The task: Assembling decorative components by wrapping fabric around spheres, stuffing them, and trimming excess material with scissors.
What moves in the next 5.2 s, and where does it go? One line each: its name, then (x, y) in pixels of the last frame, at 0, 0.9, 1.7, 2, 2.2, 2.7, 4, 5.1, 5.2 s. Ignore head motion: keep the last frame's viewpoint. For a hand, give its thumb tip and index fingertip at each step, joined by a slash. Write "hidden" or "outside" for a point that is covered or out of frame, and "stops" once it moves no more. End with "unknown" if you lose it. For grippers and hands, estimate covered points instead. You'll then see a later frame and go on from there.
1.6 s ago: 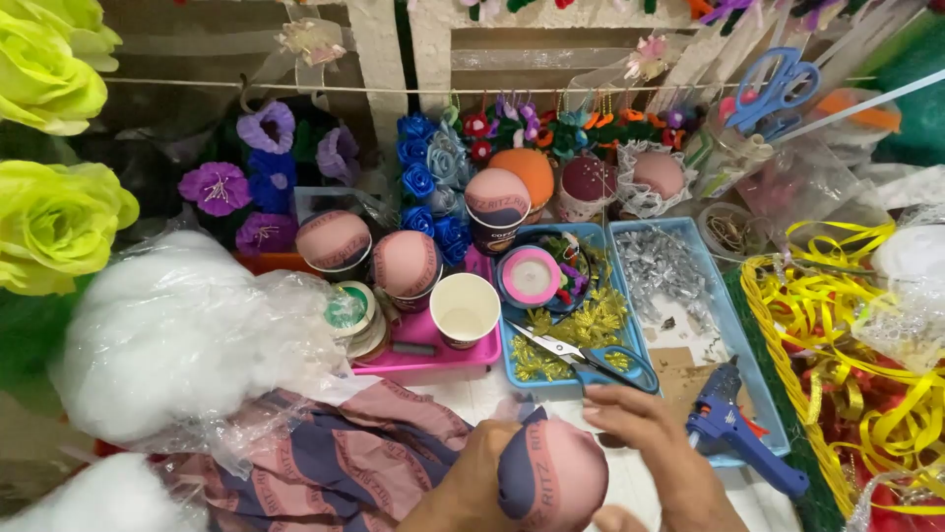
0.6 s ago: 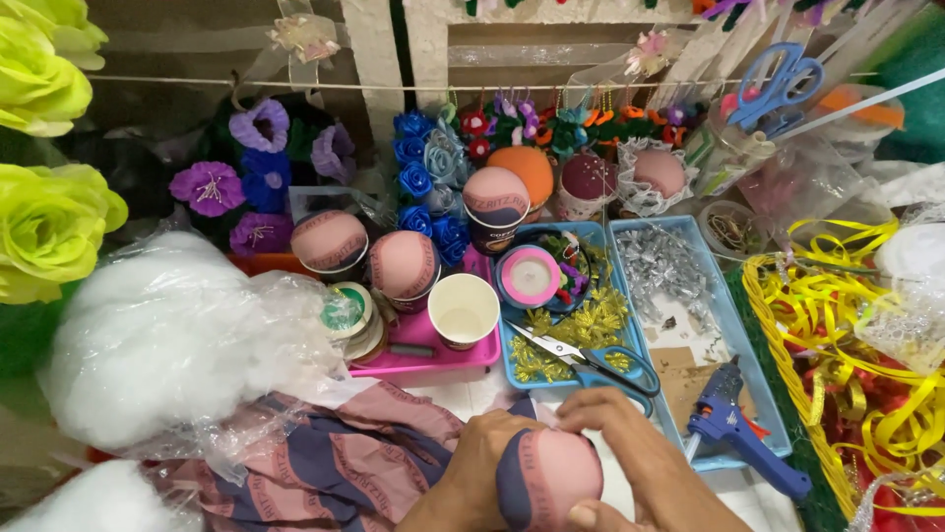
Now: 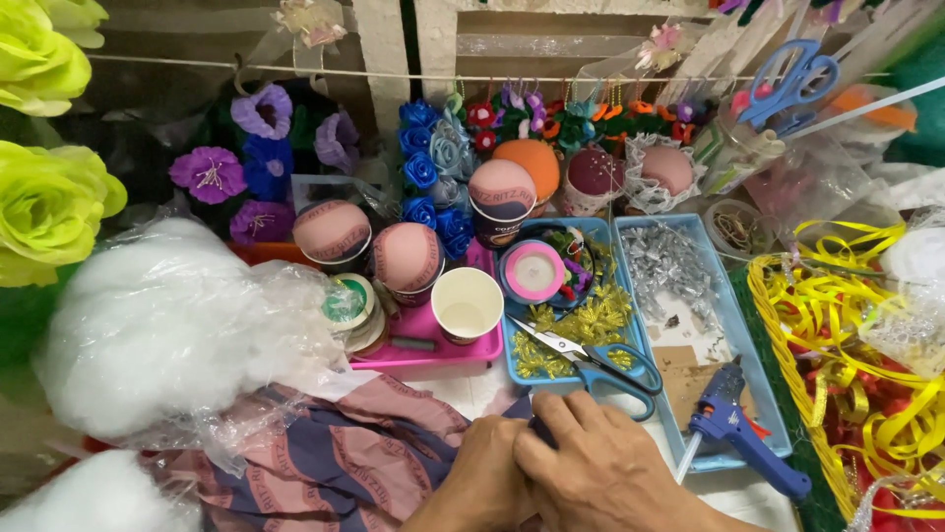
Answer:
pink and navy fabric-wrapped ball: (543, 443) (540, 441) (511, 441) (490, 423) (494, 442) (524, 454) (483, 413) stops
left hand: (553, 463)/(534, 467) (555, 470)/(546, 463) (561, 479)/(547, 423) (556, 459)/(564, 385) (561, 486)/(561, 417) (553, 479)/(567, 413) (531, 445)/(515, 481) (543, 422)/(565, 425) (542, 424)/(574, 402)
right hand: (511, 487)/(536, 445) (525, 485)/(539, 462) (606, 461)/(587, 406) (532, 473)/(525, 424) (532, 480)/(510, 466) (532, 487)/(537, 425) (586, 440)/(557, 413) (530, 463)/(524, 447) (536, 458)/(524, 433)

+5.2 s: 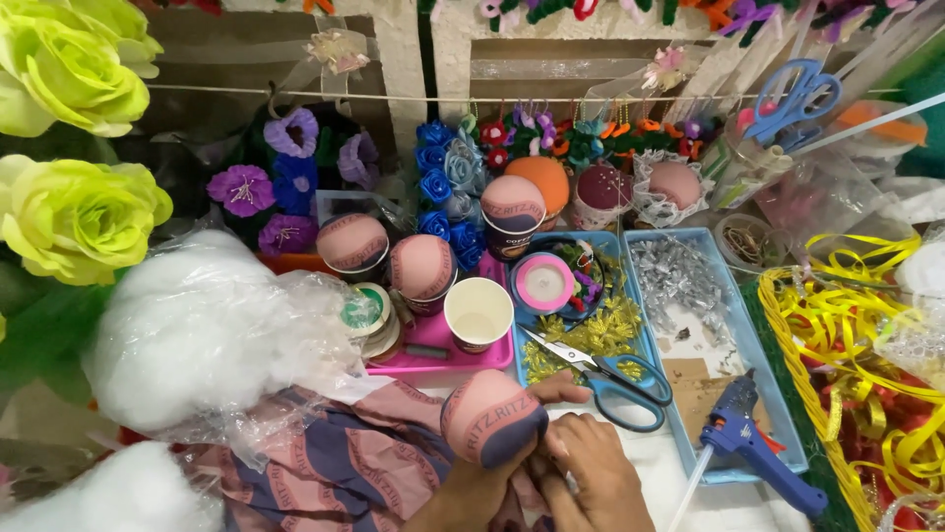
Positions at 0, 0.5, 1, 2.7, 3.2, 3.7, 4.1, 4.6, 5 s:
pink and navy fabric-wrapped ball: (493, 420) (504, 439) (541, 446) (519, 439) (523, 446) (545, 461) (539, 490) (525, 425) (532, 410)
left hand: (546, 424)/(578, 406) (562, 434)/(584, 398) (535, 468)/(556, 454) unknown
right hand: (542, 462)/(531, 438) (549, 449)/(539, 455) (546, 469)/(531, 458) (566, 458)/(552, 427) (571, 464)/(566, 426) (550, 510)/(537, 409) (525, 460)/(537, 465) (595, 398)/(547, 364) (505, 436)/(497, 375)

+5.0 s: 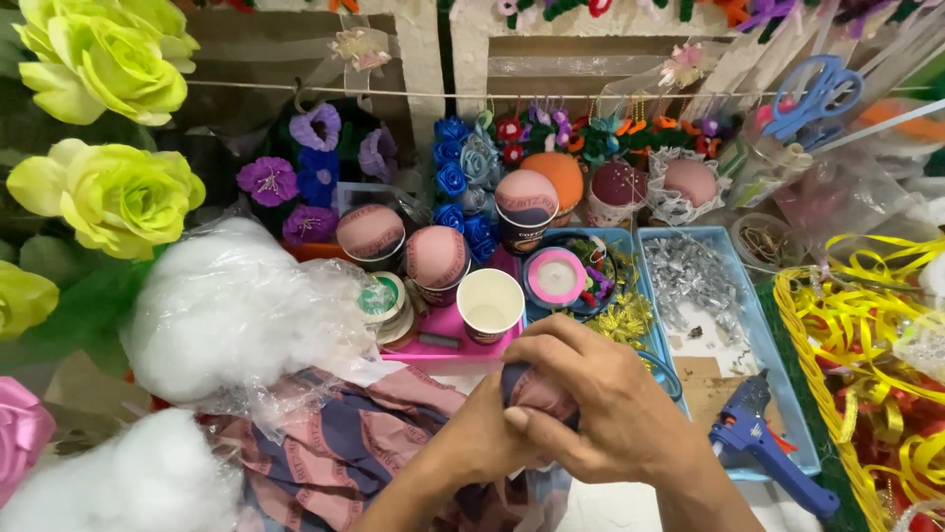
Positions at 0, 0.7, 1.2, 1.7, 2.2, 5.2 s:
pink and navy fabric-wrapped ball: (539, 395) (492, 416) (443, 350) (441, 358) (442, 357) hidden
left hand: (547, 436)/(536, 428) (536, 420)/(521, 431) (487, 360)/(523, 392) (488, 361)/(539, 333) (483, 361)/(539, 331) unknown
right hand: (511, 413)/(505, 356) (556, 398)/(519, 393) (564, 368)/(552, 361) (494, 395)/(505, 384) (501, 398)/(501, 394) (774, 231)/(754, 203)

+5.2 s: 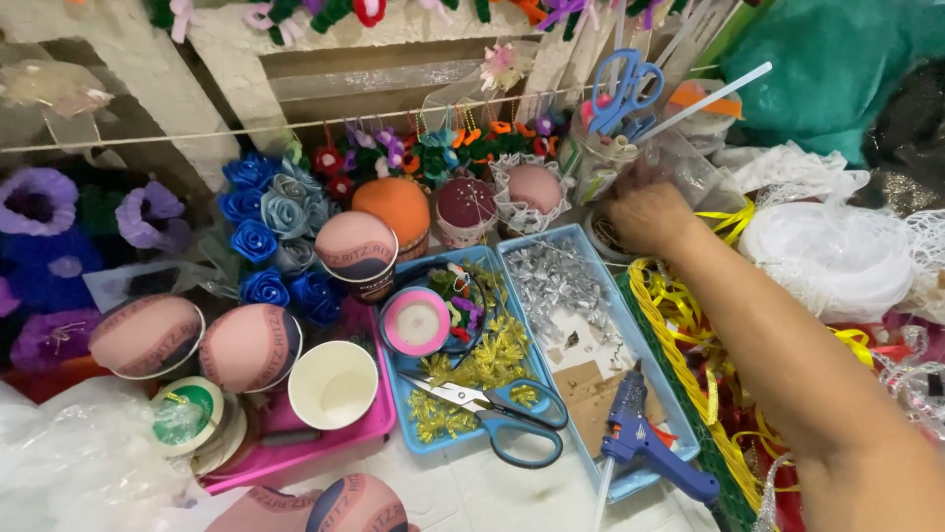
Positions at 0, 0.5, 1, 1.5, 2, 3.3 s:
pink and navy fabric-wrapped ball: hidden hidden (385, 494) (364, 512) (379, 512) outside
thin rubber band: hidden (637, 197) (547, 387) outside hidden hidden
right hand: (619, 222)/(597, 196) (646, 201)/(642, 200) (539, 380)/(550, 387) outside outside outside

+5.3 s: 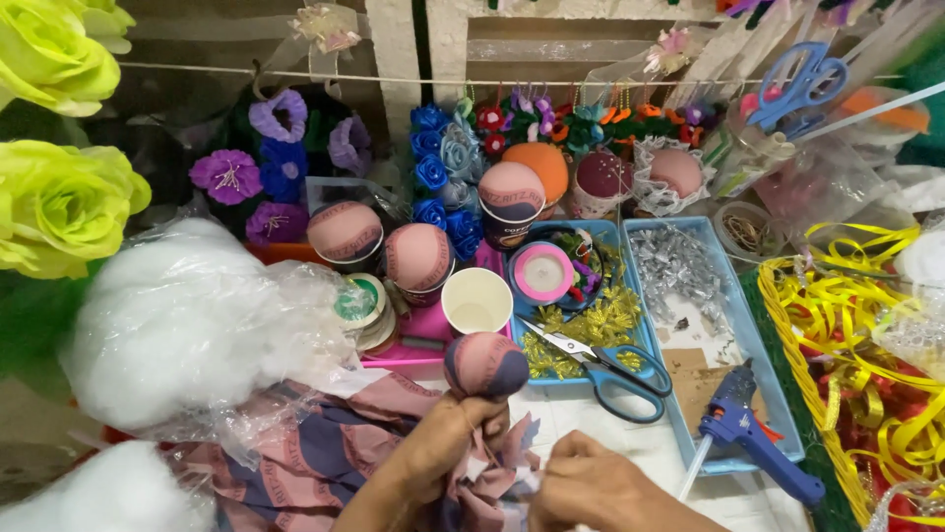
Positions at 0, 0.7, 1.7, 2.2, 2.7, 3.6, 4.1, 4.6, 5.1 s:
pink and navy fabric-wrapped ball: (486, 366) (573, 484) (547, 444) (577, 465) (511, 379) (519, 405) (549, 426) (531, 367) (550, 397)
thin rubber band: hidden (549, 428) (634, 445) (560, 448) (499, 450) (581, 444) hidden hidden hidden
left hand: (511, 415)/(488, 437) (533, 502)/(515, 519) (540, 503)/(517, 478) (563, 494)/(545, 435) (538, 412)/(506, 402) (535, 456)/(533, 428) (543, 455)/(522, 407) (503, 409)/(522, 394) (520, 434)/(523, 416)
right hand: (535, 514)/(552, 526) (631, 453)/(539, 427) (702, 450)/(688, 467) (615, 419)/(574, 407) (519, 504)/(505, 464) (665, 397)/(598, 362) (581, 460)/(531, 409) (513, 473)/(513, 411) (543, 430)/(534, 340)

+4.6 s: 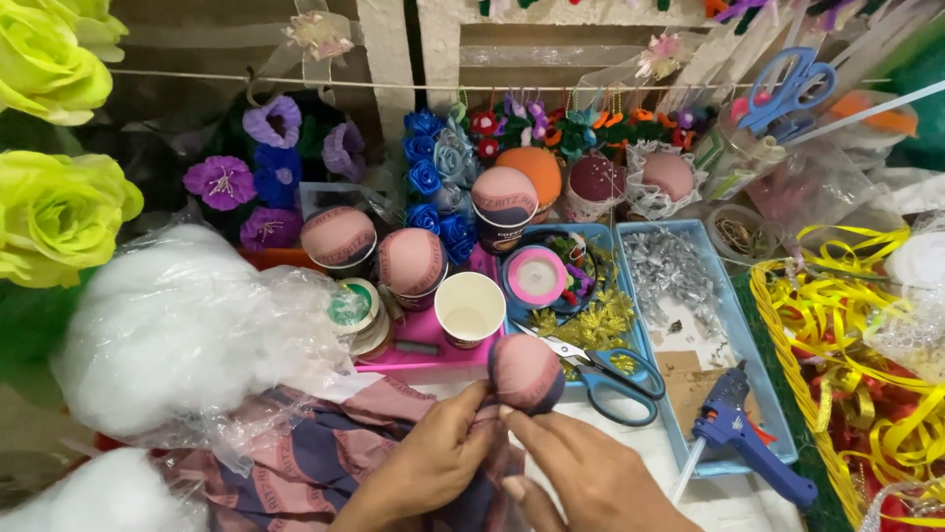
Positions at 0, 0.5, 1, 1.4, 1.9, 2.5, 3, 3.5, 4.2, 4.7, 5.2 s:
pink and navy fabric-wrapped ball: (526, 374) (544, 404) (544, 373) (521, 335) (516, 345) (528, 355) (533, 355) (552, 355) (498, 255) (474, 294) (474, 311)
left hand: (498, 415)/(517, 400) (514, 440)/(518, 422) (495, 383)/(498, 352) (477, 336)/(476, 333) (485, 337)/(493, 339) (476, 365)/(476, 367) (483, 357)/(487, 355) (509, 361)/(507, 338) (475, 372)/(468, 373) (470, 355)/(445, 348) (466, 367)/(441, 328)
right hand: (508, 480)/(507, 418) (537, 438)/(527, 348) (547, 428)/(549, 312) (549, 381)/(543, 276) (557, 365)/(537, 338) (572, 345)/(559, 352) (525, 402)/(519, 298) (529, 377)/(526, 323) (477, 288)/(483, 220) (464, 329)/(462, 255) (465, 324)/(470, 252)

